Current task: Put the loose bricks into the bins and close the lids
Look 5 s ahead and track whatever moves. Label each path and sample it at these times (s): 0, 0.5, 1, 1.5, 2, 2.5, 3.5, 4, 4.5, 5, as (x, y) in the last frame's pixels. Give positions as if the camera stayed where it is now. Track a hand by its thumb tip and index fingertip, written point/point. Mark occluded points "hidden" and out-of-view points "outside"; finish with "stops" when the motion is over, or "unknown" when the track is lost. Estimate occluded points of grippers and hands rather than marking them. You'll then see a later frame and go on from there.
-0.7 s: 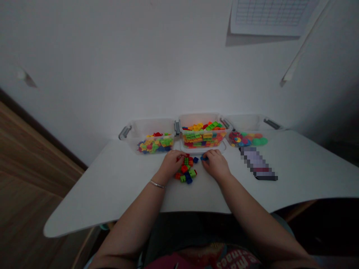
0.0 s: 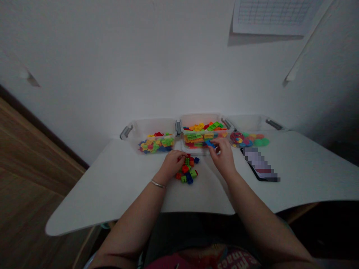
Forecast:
long blue brick: (210, 144) (203, 128) stops
small blue brick: (197, 161) (197, 161) (197, 161) (197, 161) (202, 159) (208, 150) hidden hidden hidden hidden
small red-orange brick: hidden hidden hidden hidden (192, 159) (192, 159) (192, 159) (193, 159) (199, 159) (201, 158)
right hand: (211, 147)/(209, 143) (207, 128)/(205, 128) (211, 138)/(210, 128) (201, 163)/(193, 155) (203, 161)/(200, 157) (209, 153)/(205, 146) (210, 139)/(211, 127) (194, 160)/(189, 157) (201, 160)/(195, 157) (201, 160)/(198, 159)

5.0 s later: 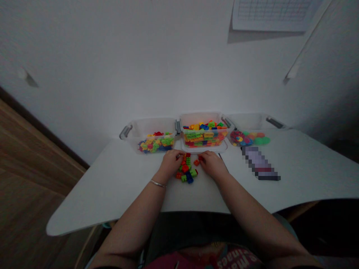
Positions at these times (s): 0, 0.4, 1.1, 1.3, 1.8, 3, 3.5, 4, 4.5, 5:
small orange brick: (196, 163) (196, 163) (196, 163) (196, 163) (196, 163) (212, 141) hidden hidden hidden hidden
small dark red brick: (188, 155) (188, 155) (188, 155) (188, 155) (188, 155) (188, 155) (188, 155) (188, 155) (193, 156) (197, 157)
right hand: (201, 160)/(198, 158) (201, 154)/(200, 150) (206, 131)/(202, 130) (205, 133)/(202, 129) (199, 157)/(194, 156) (210, 144)/(211, 137) (202, 130)/(198, 128) (198, 138)/(199, 124) (194, 157)/(186, 155) (197, 158)/(194, 158)

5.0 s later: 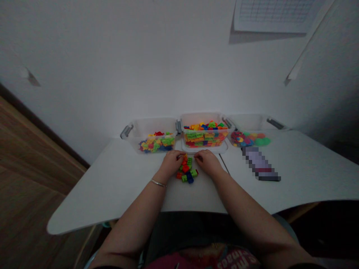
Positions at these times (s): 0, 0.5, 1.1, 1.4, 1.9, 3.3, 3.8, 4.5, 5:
small dark red brick: (197, 158) (202, 157) (203, 146) (216, 125) hidden hidden hidden hidden hidden
long green brick: (190, 161) (190, 161) (190, 161) (190, 161) (190, 161) (196, 158) (199, 151) hidden hidden
right hand: (197, 158)/(194, 159) (199, 157)/(202, 156) (201, 147)/(199, 143) (214, 128)/(215, 123) (206, 132)/(206, 127) (198, 160)/(196, 157) (200, 153)/(198, 149) (216, 126)/(213, 123) (222, 137)/(223, 128)

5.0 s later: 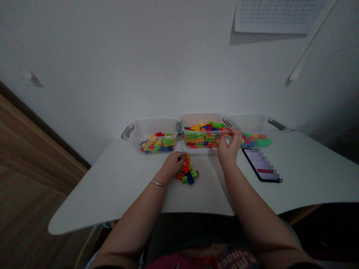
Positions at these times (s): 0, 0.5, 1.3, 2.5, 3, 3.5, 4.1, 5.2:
light orange brick: (188, 159) (189, 159) (191, 158) (212, 129) hidden hidden hidden hidden
orange brick: (187, 164) (187, 164) (187, 164) (187, 164) (187, 164) (187, 164) (197, 160) (209, 129)
right hand: (224, 138)/(225, 128) (195, 161)/(186, 159) (197, 160)/(189, 157) (212, 130)/(212, 128) (210, 135)/(213, 125) (196, 154)/(190, 155) (196, 161)/(193, 159) (207, 129)/(207, 126)

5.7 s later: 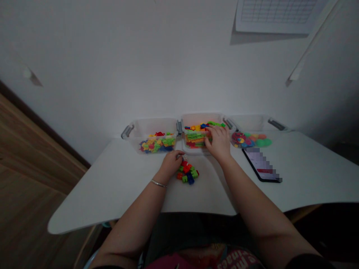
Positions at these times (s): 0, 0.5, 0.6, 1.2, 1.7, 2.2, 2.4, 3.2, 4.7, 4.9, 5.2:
red brick: (185, 163) (185, 163) (185, 163) (185, 163) (193, 158) (194, 156) (196, 154) (213, 131) (211, 125) stops
right hand: (206, 138)/(205, 128) (204, 147)/(206, 133) (200, 151)/(197, 142) (191, 162)/(185, 159) (194, 159)/(191, 157) (193, 157)/(193, 152) (195, 155)/(193, 149) (216, 134)/(217, 131) (203, 163)/(199, 156) (206, 166)/(201, 157) (204, 163)/(203, 158)

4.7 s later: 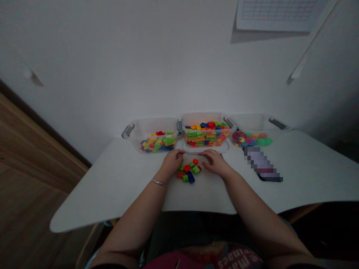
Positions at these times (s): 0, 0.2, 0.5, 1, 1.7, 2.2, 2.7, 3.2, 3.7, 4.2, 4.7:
small white brick: (207, 164) (207, 164) (206, 160) (211, 147) (213, 129) stops
right hand: (203, 163)/(199, 155) (206, 166)/(201, 157) (204, 162)/(203, 157) (209, 148)/(208, 144) (212, 132)/(211, 126) (211, 129)/(210, 130) (209, 142)/(212, 128) (196, 163)/(192, 158) (203, 161)/(194, 156) (202, 160)/(197, 156) unknown

